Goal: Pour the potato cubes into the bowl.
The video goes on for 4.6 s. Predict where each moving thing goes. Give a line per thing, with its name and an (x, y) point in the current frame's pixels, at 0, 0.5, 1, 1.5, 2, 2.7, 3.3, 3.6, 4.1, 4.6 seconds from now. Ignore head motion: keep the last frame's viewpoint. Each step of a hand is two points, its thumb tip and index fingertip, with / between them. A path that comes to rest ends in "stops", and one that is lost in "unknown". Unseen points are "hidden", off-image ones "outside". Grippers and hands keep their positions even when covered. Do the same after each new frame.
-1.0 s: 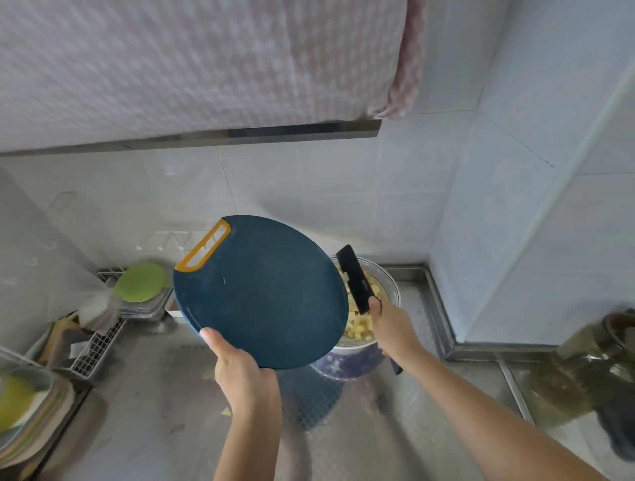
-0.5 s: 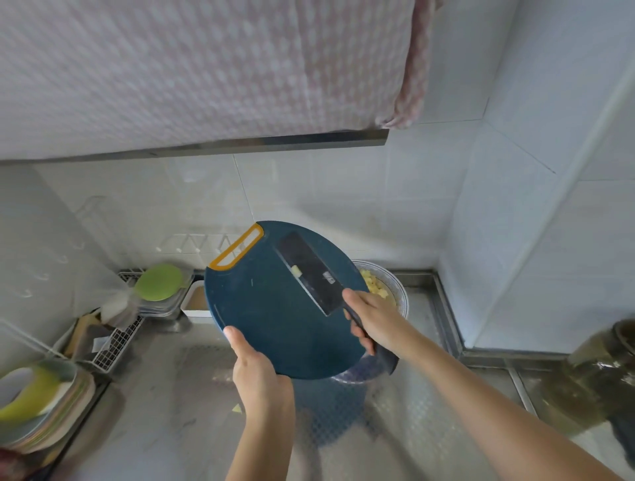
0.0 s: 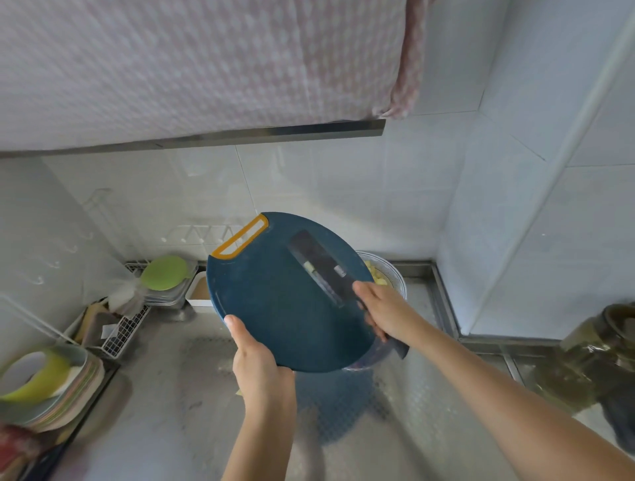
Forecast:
round blue cutting board with yellow handle: (293, 293) (255, 372) outside (345, 461) (352, 451) stops
black kitchen knife: (344, 290) (385, 286) (367, 303) (379, 304) (378, 305) (383, 308) (364, 383) (346, 404) (336, 401) (333, 371)
left hand: (237, 321)/(251, 314) (152, 370)/(187, 366) (224, 426)/(253, 444) (286, 417)/(269, 426) (273, 395)/(262, 410) (351, 290)/(349, 293) (259, 363)/(253, 348) (228, 413)/(231, 385) (238, 403)/(243, 398) (250, 375)/(251, 347)
right hand: (356, 283)/(364, 309) (394, 279)/(399, 307) (373, 298)/(386, 322) (386, 302)/(398, 325) (385, 301)/(394, 323) (392, 309)/(398, 327) (369, 390)/(384, 402) (347, 417)/(367, 421) (337, 418)/(355, 420) (332, 395)/(352, 395)

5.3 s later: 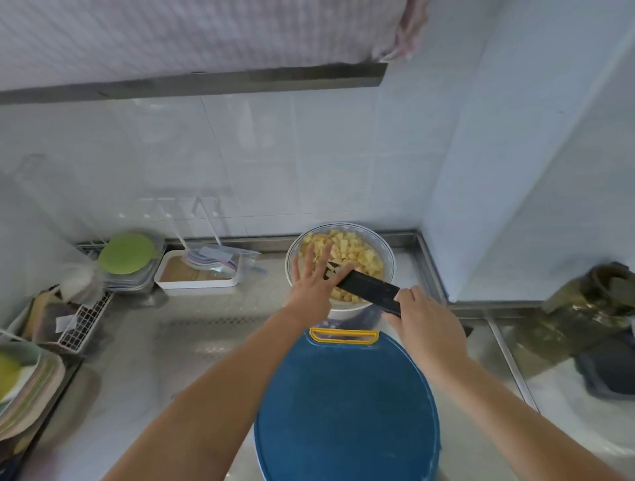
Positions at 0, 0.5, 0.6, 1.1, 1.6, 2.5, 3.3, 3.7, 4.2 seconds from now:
black kitchen knife: (390, 299) (406, 306) (396, 328) (351, 387) (350, 381) stops
left hand: (311, 289)/(352, 256) (332, 259)/(325, 265) (326, 266)/(318, 272) (230, 411)/(224, 402) (232, 474)/(236, 468) outside outside outside outside
right hand: (380, 306)/(397, 295) (409, 319)/(422, 314) (403, 350)/(418, 343) (362, 431)/(374, 407) (250, 410)/(238, 394) (228, 446)/(226, 453) outside outside outside

